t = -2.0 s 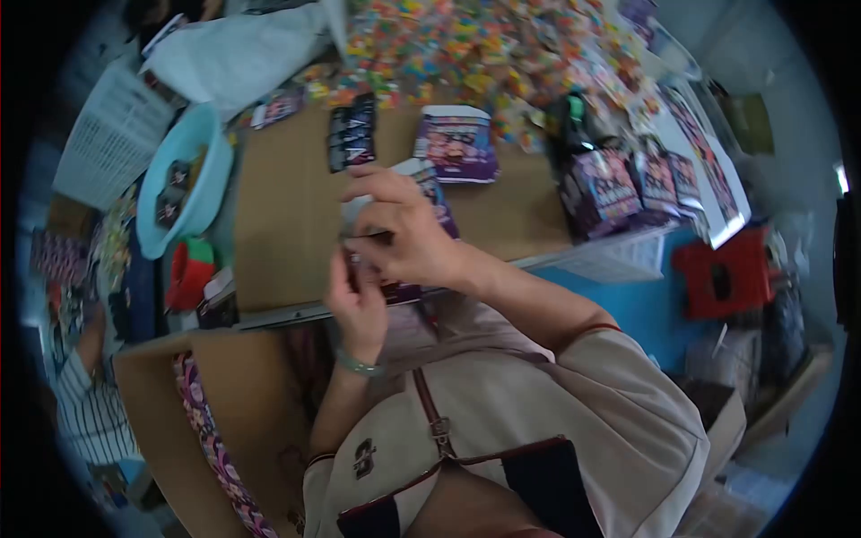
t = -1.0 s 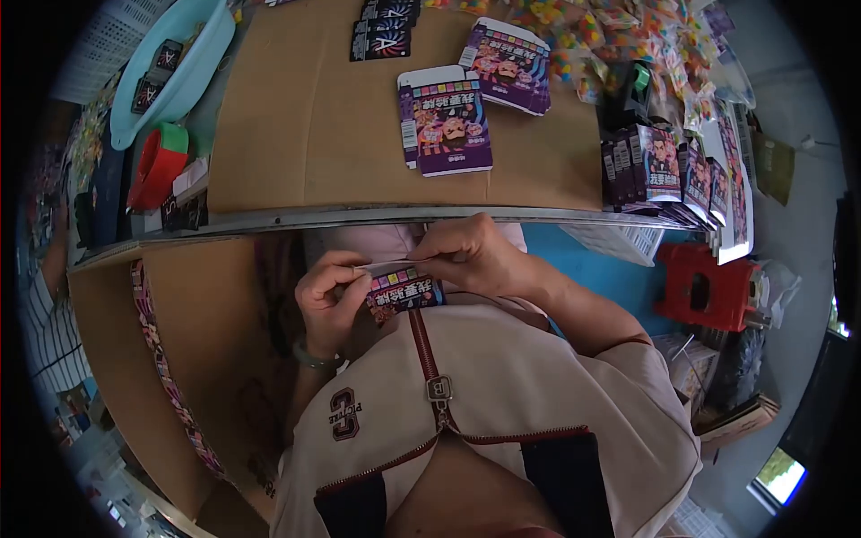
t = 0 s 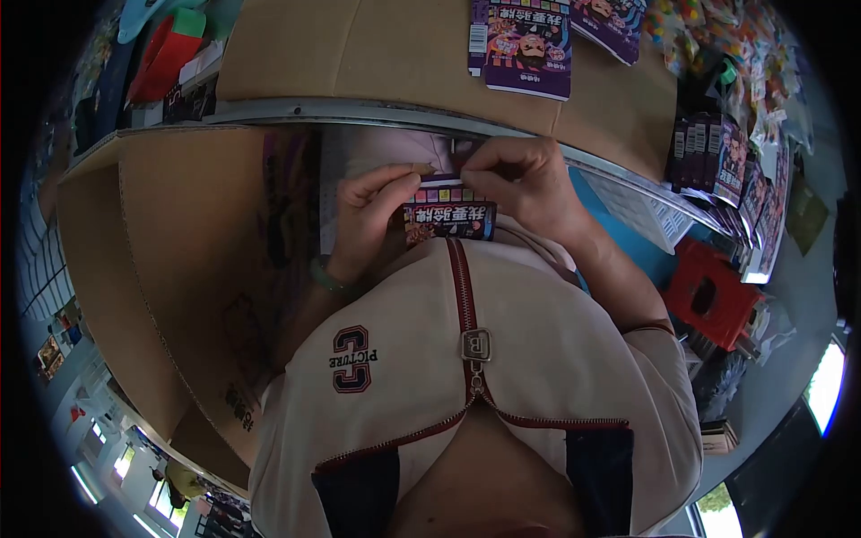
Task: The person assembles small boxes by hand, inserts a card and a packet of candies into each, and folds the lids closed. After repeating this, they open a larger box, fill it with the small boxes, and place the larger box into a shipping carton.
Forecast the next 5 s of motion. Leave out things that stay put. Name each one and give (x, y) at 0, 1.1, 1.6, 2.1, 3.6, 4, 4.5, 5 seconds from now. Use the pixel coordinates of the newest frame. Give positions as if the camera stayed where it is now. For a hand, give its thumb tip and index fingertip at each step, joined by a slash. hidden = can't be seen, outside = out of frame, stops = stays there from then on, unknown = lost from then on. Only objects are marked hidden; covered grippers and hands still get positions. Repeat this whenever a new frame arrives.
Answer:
small purple printed box: (449, 214) (325, 30) (337, 48) stops
left hand: (409, 182)/(424, 174) (395, 71)/(263, 42) (395, 67)/(281, 36) stops
right hand: (473, 179)/(473, 184) (361, 57)/(383, 33) outside outside outside outside stops

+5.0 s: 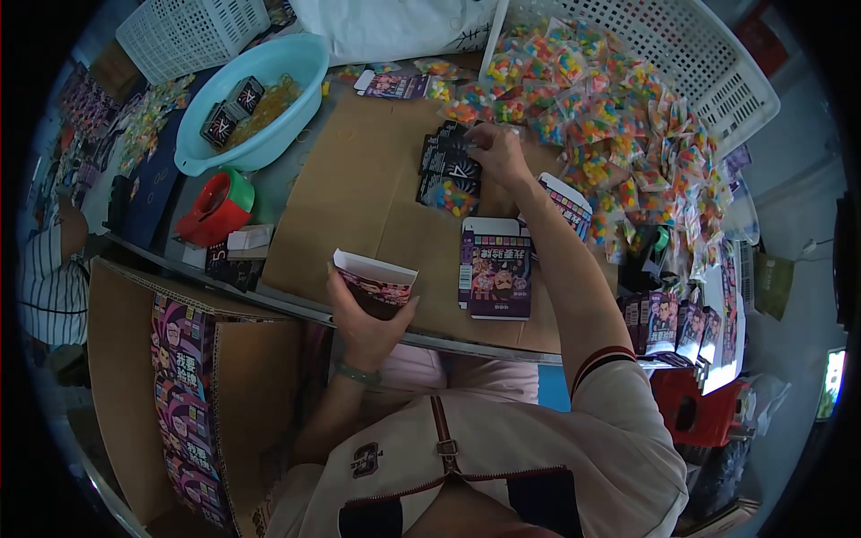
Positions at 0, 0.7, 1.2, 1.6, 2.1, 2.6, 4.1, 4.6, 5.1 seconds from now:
small purple printed box: (375, 284) (376, 281) (407, 274) (384, 280) (391, 290) (399, 301) (398, 317) (395, 313) (400, 307)
small purple printed box: (496, 270) (496, 270) (500, 318) (511, 297) stops
bunch of black playing cards: (449, 169) (432, 183) (414, 215) (388, 265) (393, 275) (395, 295) hidden hidden hidden
clear packet of colorful candies: (453, 198) (447, 194) (442, 210) (436, 233) hidden hidden hidden hidden hidden
left hand: (412, 300)/(334, 261) (410, 300)/(334, 261) (424, 317)/(371, 247) (415, 300)/(336, 263) (425, 307)/(334, 276) (400, 311)/(358, 295) (370, 311)/(373, 300) (373, 315)/(374, 309) (366, 319)/(367, 311)
right hand: (470, 153)/(467, 140) (450, 198)/(455, 167) (420, 275)/(401, 246) (429, 247)/(414, 206) (416, 275)/(395, 241) (420, 311)/(420, 283) (429, 323)/(419, 309) (429, 323)/(423, 316) (439, 329)/(430, 304)

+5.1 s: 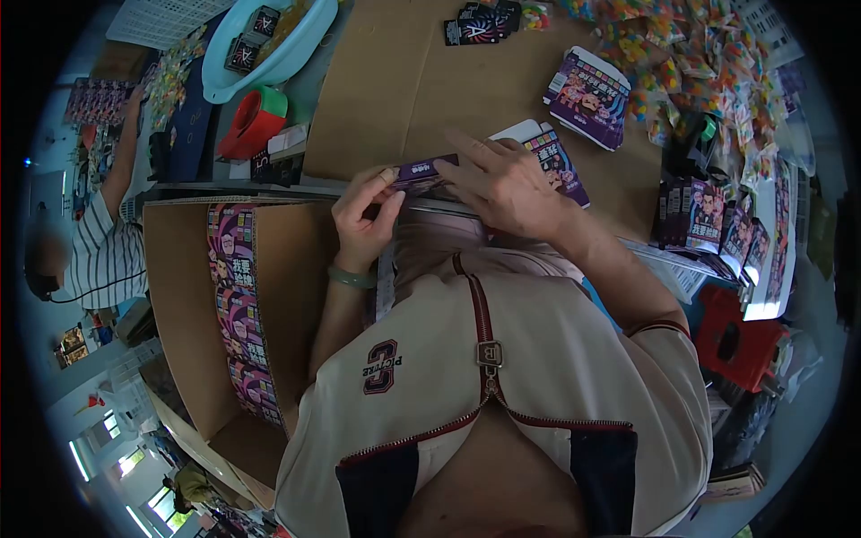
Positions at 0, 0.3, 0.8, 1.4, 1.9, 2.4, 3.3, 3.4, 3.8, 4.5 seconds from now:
small purple printed box: (424, 172) (513, 166) (580, 180) (636, 196) stops
small purple printed box: (549, 167) (541, 170) (527, 175) (483, 165) (484, 173) (469, 180) (480, 250) (483, 250) (483, 253) (450, 229)
left hand: (393, 187)/(392, 179) (494, 157)/(491, 139) (512, 198)/(503, 176) (479, 177)/(458, 139) (489, 177)/(454, 128) (453, 176)/(435, 140) (466, 223)/(461, 212) (469, 230)/(461, 220) (467, 225)/(470, 216) (417, 189)/(421, 181)
right hand: (462, 191)/(449, 165) (503, 198)/(519, 133) (605, 178)/(623, 147) (492, 147)/(502, 140) (492, 139)/(502, 142) (522, 136)/(536, 124) (505, 228)/(505, 217) (502, 241)/(502, 226) (502, 230)/(498, 223) (485, 210)/(469, 184)

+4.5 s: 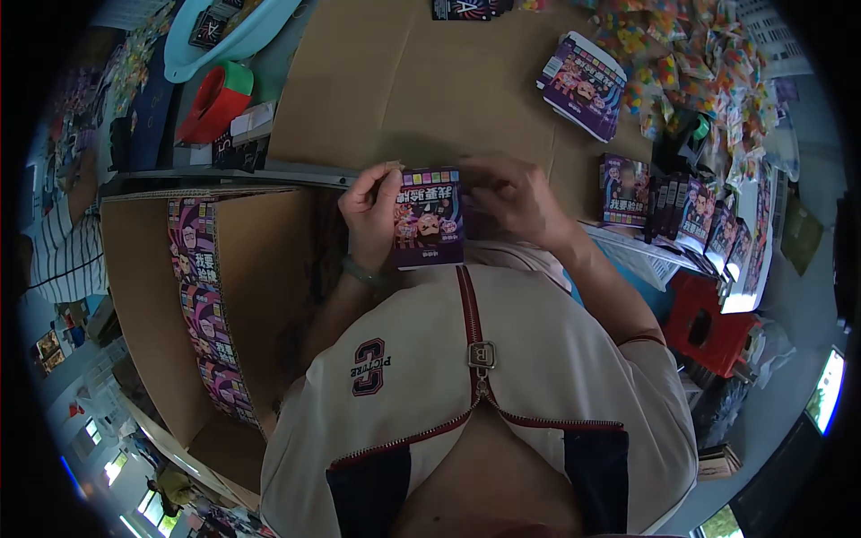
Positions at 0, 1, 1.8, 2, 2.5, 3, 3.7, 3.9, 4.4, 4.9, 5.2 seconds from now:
small purple printed box: (429, 218) (381, 124) stops
bunch of black playing cards: (464, 8) (464, 8) (459, 15) (449, 22) (454, 14) (454, 14) (454, 14) (454, 14) (454, 14) (454, 14) (463, 18)
clear packet of colorful candies: hidden outside (469, 34) (455, 45) stops
left hand: (397, 176)/(401, 167) (425, 139)/(341, 109) (425, 140)/(340, 105) (426, 139)/(340, 105) (427, 140)/(345, 107) stops
right hand: (473, 200)/(456, 172) (542, 4)/(556, 2) (478, 46)/(484, 38) (474, 49)/(479, 37) (459, 49)/(485, 12) (479, 2)/outside outside outside outside outside (509, 1)/outside

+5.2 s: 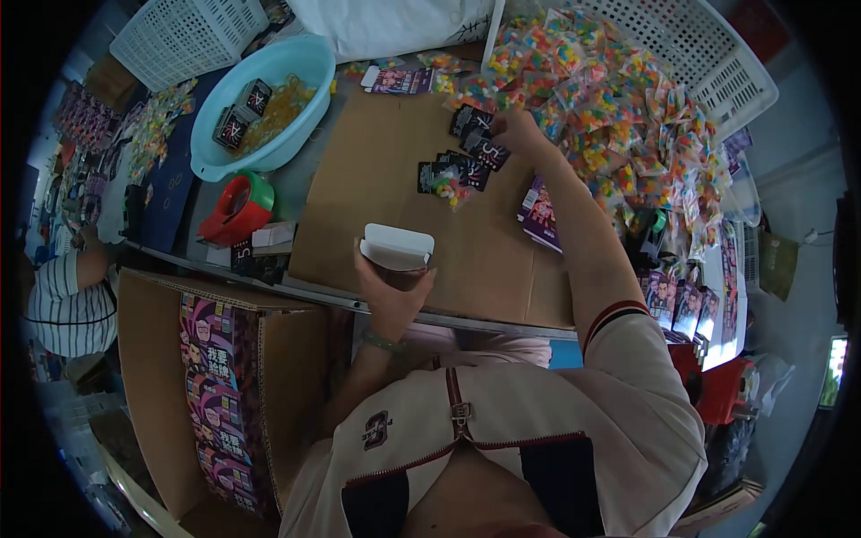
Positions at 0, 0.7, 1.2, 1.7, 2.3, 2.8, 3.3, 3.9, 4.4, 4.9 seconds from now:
small purple printed box: (397, 256) (398, 250) (397, 270) (407, 253) (414, 272) (421, 284) (430, 284) (582, 287) (598, 274) (601, 294)
small purple printed box: (542, 213) (542, 213) (542, 213) (542, 213) (542, 213) (542, 213) (542, 213) (575, 216) (556, 204) (505, 256)
bunch of black playing cards: (460, 168) (434, 223) (415, 242) (396, 260) (420, 271) hidden hidden hidden hidden hidden
clear packet of colorful candies: (452, 190) (459, 237) hidden hidden hidden hidden hidden hidden hidden hidden
left hand: (430, 272)/(365, 239) (427, 270)/(354, 241) (430, 272)/(364, 240) (421, 272)/(366, 250) (389, 283)/(382, 273) (412, 288)/(409, 275) (414, 296)/(417, 286) (582, 258)/(571, 241) (537, 192)/(524, 188) (501, 257)/(514, 227)
right hand: (493, 137)/(490, 129) (456, 224)/(456, 195) (398, 273)/(371, 263) (431, 269)/(428, 251) (444, 272)/(439, 254) (451, 281)/(442, 273) (458, 294)/(451, 281) (588, 297)/(599, 278) (601, 275)/(616, 251) (522, 248)/(525, 240)

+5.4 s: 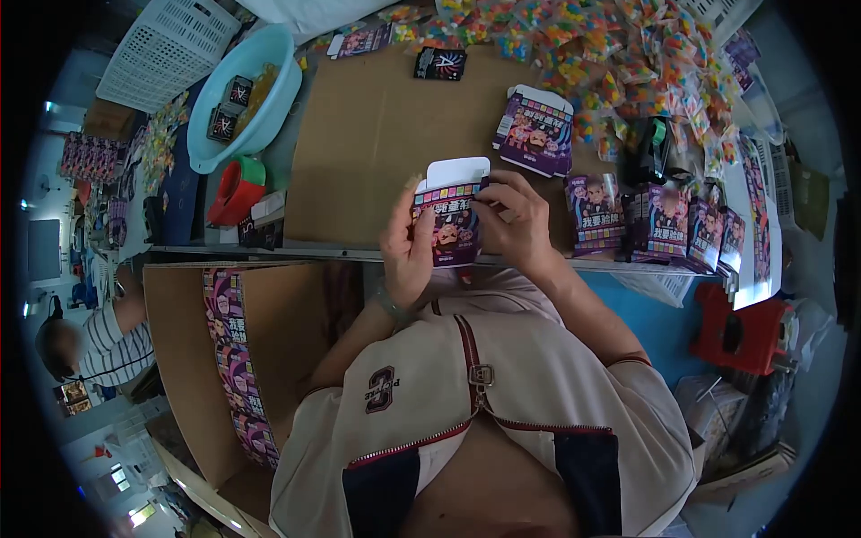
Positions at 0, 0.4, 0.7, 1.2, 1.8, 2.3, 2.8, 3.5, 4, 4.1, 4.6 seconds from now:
small purple printed box: (451, 217) (464, 272) (463, 282) (468, 292) (472, 293) (427, 249) (379, 216) stops
clear packet of colorful candies: hidden hidden hidden hidden hidden hidden (496, 39) (503, 61) (446, 87) hidden hidden
bunch of black playing cards: (440, 65) (440, 65) (440, 65) (440, 65) (440, 65) (440, 65) (440, 65) (440, 65) (440, 65) (425, 67) (424, 86)
left hand: (429, 210)/(421, 181) (436, 254)/(438, 236) (430, 260)/(436, 248) (438, 265)/(441, 251) (450, 265)/(456, 257) (383, 223)/(390, 217) (411, 214)/(335, 194) (412, 217)/(340, 193) stops
right hand: (474, 207)/(484, 181) (487, 252)/(492, 229) (484, 264)/(488, 250) (492, 271)/(487, 260) (496, 267)/(493, 266) (465, 258)/(429, 234) (436, 105)/(442, 88) (513, 64)/(513, 43) (440, 50)/(444, 40) (422, 72)/(431, 46) (408, 116)/(418, 81)

